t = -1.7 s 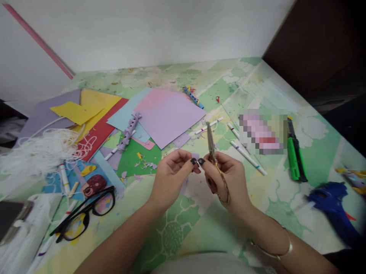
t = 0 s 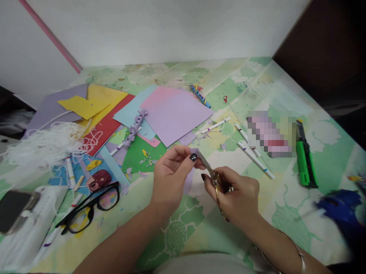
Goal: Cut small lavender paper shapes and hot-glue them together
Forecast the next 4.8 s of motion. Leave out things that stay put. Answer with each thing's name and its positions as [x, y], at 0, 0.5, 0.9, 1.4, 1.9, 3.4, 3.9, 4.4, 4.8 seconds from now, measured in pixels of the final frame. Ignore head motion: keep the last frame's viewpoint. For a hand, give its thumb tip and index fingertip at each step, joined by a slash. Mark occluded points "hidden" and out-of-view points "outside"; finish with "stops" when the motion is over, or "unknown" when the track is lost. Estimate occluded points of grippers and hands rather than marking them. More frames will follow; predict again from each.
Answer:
gold-handled scissors: [215, 179] [215, 178] [217, 179] [219, 179] [219, 178] [225, 174] [229, 172] [231, 170] [232, 169]
right hand: [207, 175]/[212, 182] [208, 175]/[214, 182] [209, 175]/[215, 182] [210, 176]/[218, 184] [210, 176]/[218, 183] [216, 174]/[227, 182] [221, 172]/[229, 179] [223, 171]/[233, 178] [221, 172]/[233, 176]

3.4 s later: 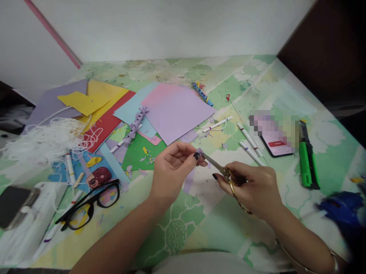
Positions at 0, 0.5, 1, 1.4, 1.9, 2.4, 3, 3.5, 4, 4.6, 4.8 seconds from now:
gold-handled scissors: [227, 174] [231, 172] [234, 170] [234, 169] [231, 168] [232, 168] [227, 172] [224, 173] [220, 174] stops
right hand: [218, 173]/[229, 182] [223, 171]/[231, 179] [225, 171]/[235, 178] [223, 172]/[235, 176] [223, 171]/[233, 176] [224, 171]/[234, 175] [218, 172]/[229, 181] [214, 175]/[224, 182] [211, 174]/[219, 183] [210, 173]/[215, 182] [210, 174]/[214, 182]

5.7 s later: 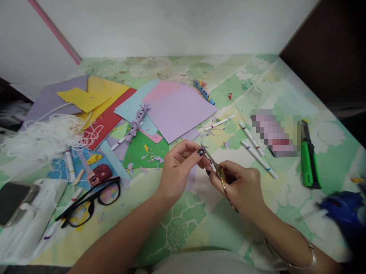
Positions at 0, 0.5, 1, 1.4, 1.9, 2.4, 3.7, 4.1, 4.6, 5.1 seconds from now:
gold-handled scissors: [221, 173] [222, 172] [221, 172] [222, 172] [223, 172] [225, 172] [219, 168] [221, 169] [226, 165] [224, 158]
right hand: [212, 171]/[217, 178] [213, 171]/[218, 178] [213, 172]/[218, 179] [213, 171]/[218, 178] [214, 171]/[222, 179] [214, 171]/[223, 178] [208, 167]/[219, 172] [211, 167]/[220, 172] [219, 163]/[225, 168] [227, 166]/[225, 162]

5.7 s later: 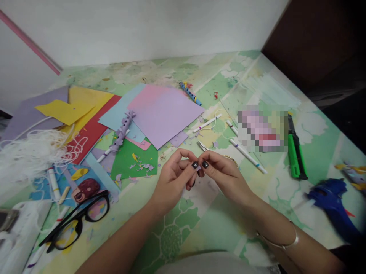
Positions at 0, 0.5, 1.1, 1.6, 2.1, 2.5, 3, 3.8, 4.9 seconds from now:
small lavender paper piece: [199, 167] [200, 169] [198, 163] [198, 164] [201, 165] [193, 168] [183, 170] [164, 189] [164, 188]
left hand: [200, 161]/[195, 163] [200, 164]/[196, 165] [201, 168]/[204, 165] [195, 164]/[203, 165] [198, 165]/[202, 166] [192, 170]/[194, 173] [157, 180]/[159, 175] [163, 190]/[163, 188] [159, 188]/[164, 188]
right hand: [200, 163]/[200, 170] [202, 167]/[201, 169] [199, 163]/[200, 165] [202, 165]/[202, 166] [204, 161]/[205, 164] [194, 169]/[195, 169] [182, 171]/[186, 172] [169, 188]/[170, 191] [170, 188]/[169, 187]

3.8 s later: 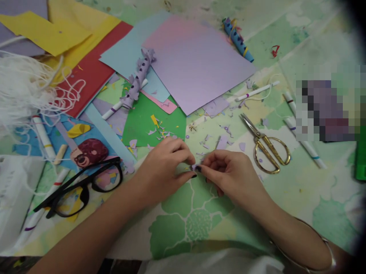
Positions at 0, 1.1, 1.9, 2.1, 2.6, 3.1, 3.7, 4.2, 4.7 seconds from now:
small lavender paper piece: [194, 167] [194, 166] [197, 164] [201, 163] [218, 154] [207, 162] [205, 163] [205, 161] [209, 159]
left hand: [193, 169]/[193, 166] [188, 166]/[194, 167] [192, 163]/[195, 168] [196, 162]/[198, 169] [201, 165]/[199, 169] [201, 163]/[202, 166] [204, 164]/[196, 162] [210, 165]/[195, 156] [209, 161]/[204, 163]
right hand: [201, 168]/[203, 171] [202, 167]/[201, 166] [204, 169]/[204, 169] [207, 167]/[206, 167] [222, 155]/[222, 157] [212, 165]/[212, 166] [211, 162]/[210, 164] [207, 165]/[209, 167] [215, 157]/[215, 161]

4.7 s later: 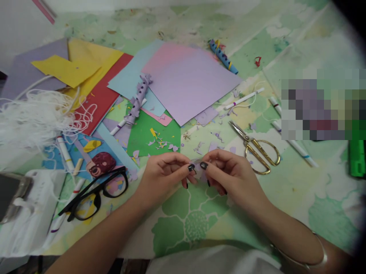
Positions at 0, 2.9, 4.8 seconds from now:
small lavender paper piece: [198, 164] [281, 166] [277, 168]
left hand: [198, 166]/[194, 168] [272, 161]/[287, 167] [267, 163]/[277, 165]
right hand: [203, 162]/[204, 166] outside/[340, 263] outside/[332, 258]

